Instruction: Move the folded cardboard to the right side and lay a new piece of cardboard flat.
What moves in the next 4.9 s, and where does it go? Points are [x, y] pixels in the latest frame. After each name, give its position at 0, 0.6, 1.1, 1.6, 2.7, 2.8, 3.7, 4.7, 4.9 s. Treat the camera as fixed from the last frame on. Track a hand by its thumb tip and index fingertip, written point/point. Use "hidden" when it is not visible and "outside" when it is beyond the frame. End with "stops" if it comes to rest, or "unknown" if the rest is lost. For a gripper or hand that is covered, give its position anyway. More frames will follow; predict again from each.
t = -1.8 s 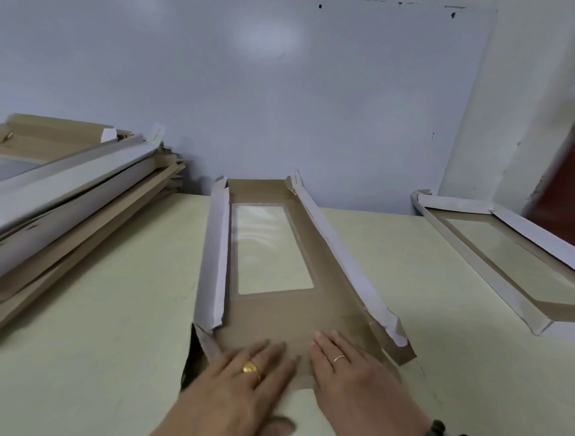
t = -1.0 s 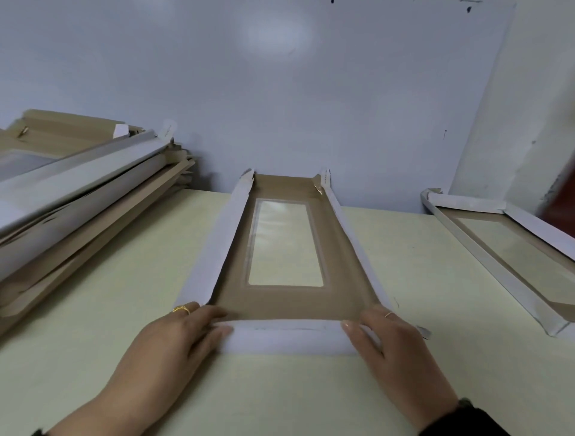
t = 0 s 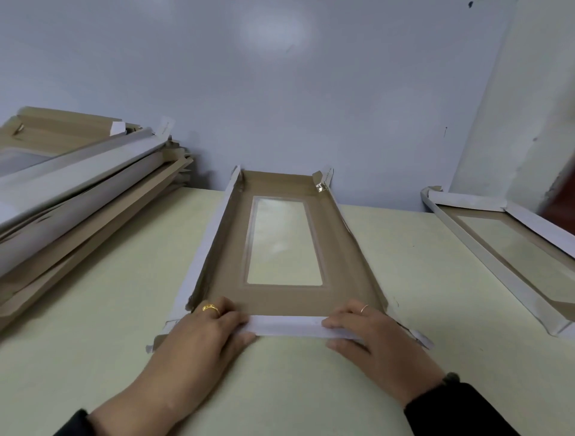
left hand: [259, 322]/[262, 308] [284, 310]/[275, 272] [264, 302]/[262, 307] [271, 308]/[256, 309] [179, 311]/[202, 307] [185, 300]/[204, 304] [204, 299]/[235, 292] [166, 322]/[221, 298] [196, 339]/[222, 299]
right hand: [322, 334]/[315, 316] [305, 306]/[303, 275] [310, 325]/[328, 324] [306, 330]/[323, 324] [303, 391]/[294, 379] [304, 398]/[296, 381] [389, 315]/[374, 315] [363, 339]/[351, 316] [361, 323]/[356, 320]

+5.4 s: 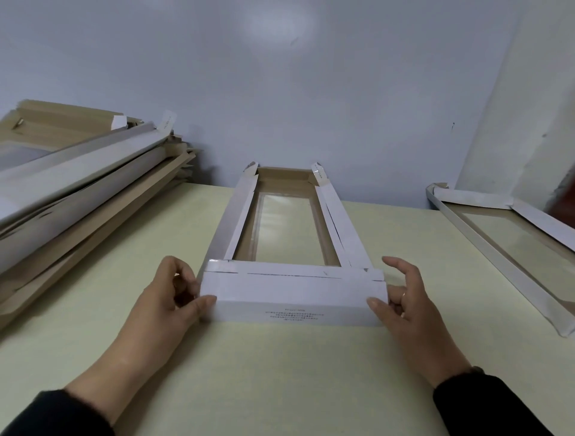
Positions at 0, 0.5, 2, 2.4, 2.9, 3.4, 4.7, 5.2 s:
white and brown cardboard box lid with window: [287, 245] [289, 246] [281, 249] [281, 249] [282, 249] [287, 246] [304, 249] [283, 250]
left hand: [209, 295]/[192, 288] [220, 314]/[223, 311] [288, 341]/[282, 346] [288, 340]/[282, 345] [287, 344]/[281, 347] [284, 330]/[265, 338] [216, 297]/[214, 307] [313, 376]/[288, 361]
right hand: [368, 297]/[378, 268] [356, 323]/[353, 306] [342, 289]/[329, 304] [335, 284]/[337, 304] [323, 347]/[369, 331] [336, 306]/[342, 308] [369, 297]/[349, 308] [312, 339]/[304, 342]

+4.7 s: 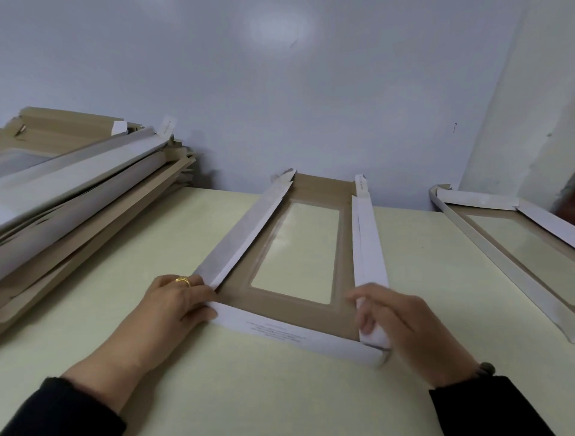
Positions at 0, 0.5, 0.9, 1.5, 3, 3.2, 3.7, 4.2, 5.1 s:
white and brown cardboard box lid with window: [302, 253] [281, 255] [307, 263] [271, 262] [316, 247] [315, 249] [314, 248] [314, 250] [306, 249]
left hand: [214, 304]/[211, 314] [311, 385]/[287, 369] [191, 328]/[210, 321] [254, 339]/[279, 313] [286, 388]/[295, 328] [279, 395]/[286, 326] [229, 339]/[263, 335] [249, 364]/[244, 373] [252, 337]/[277, 338]
right hand: [369, 304]/[348, 315] [311, 346]/[303, 350] [343, 299]/[345, 305] [298, 347]/[314, 339] [350, 396]/[333, 315] [366, 385]/[354, 322] [397, 350]/[375, 341] [370, 367]/[355, 349] [343, 346]/[310, 319]

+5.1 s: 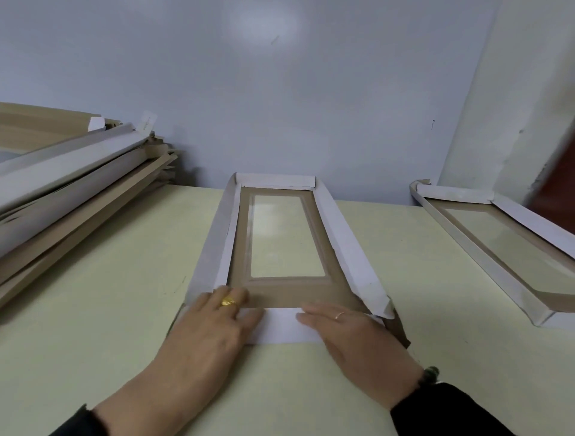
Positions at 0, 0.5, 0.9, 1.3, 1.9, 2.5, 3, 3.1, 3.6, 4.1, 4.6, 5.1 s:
left hand: [229, 330]/[256, 331] [259, 334]/[270, 296] [228, 293]/[249, 294] [265, 297]/[271, 268] [264, 291]/[253, 298] [267, 324]/[252, 297] [192, 279]/[207, 279] [159, 303]/[203, 293] [189, 292]/[193, 305] [199, 294]/[241, 280] [186, 297]/[224, 280] [179, 309]/[225, 294]
right hand: [321, 336]/[288, 311] [327, 336]/[319, 303] [336, 300]/[348, 326] [334, 298]/[321, 288] [328, 296]/[327, 287] [301, 312]/[305, 292] [325, 368]/[309, 350] [292, 381]/[276, 352] [286, 368]/[262, 345] [413, 308]/[361, 282] [379, 301]/[377, 295] [392, 324]/[360, 303]

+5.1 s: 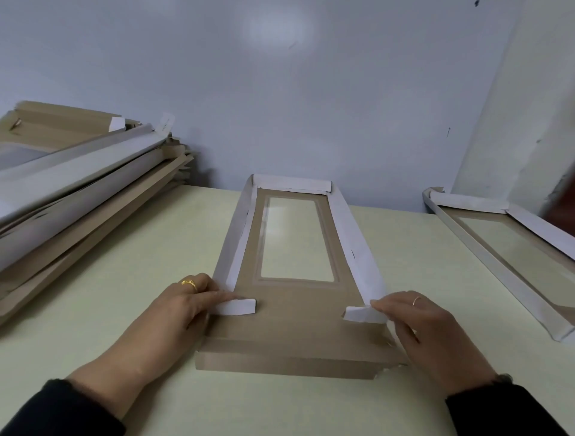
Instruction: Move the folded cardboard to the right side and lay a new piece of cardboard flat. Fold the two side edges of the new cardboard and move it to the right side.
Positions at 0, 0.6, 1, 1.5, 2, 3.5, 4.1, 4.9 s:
white and brown cardboard box lid with window: [296, 245] [295, 245] [294, 246] [291, 245] [292, 244] [299, 244] [341, 233] hidden
left hand: [199, 309]/[243, 296] [200, 337]/[241, 286] [225, 292]/[236, 305] [222, 287]/[208, 268] [250, 316]/[226, 320] [265, 311]/[236, 327] [284, 322]/[288, 314] unknown
right hand: [408, 332]/[377, 310] [381, 339]/[368, 305] [368, 305]/[379, 297] [365, 308]/[361, 302] [352, 313]/[363, 321] [333, 350]/[328, 327] [371, 282]/[379, 305] unknown

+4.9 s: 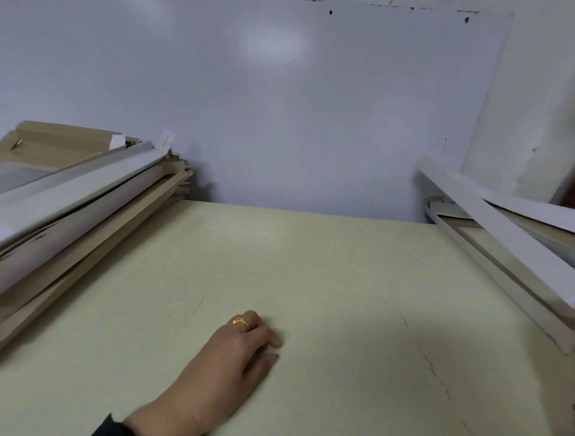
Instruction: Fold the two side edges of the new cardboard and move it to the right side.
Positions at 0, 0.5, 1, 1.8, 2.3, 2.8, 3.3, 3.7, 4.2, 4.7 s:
flat brown cardboard blank with window: [22, 174] [22, 174] [22, 174] hidden hidden hidden [242, 251] [286, 270] [294, 268] [294, 267]

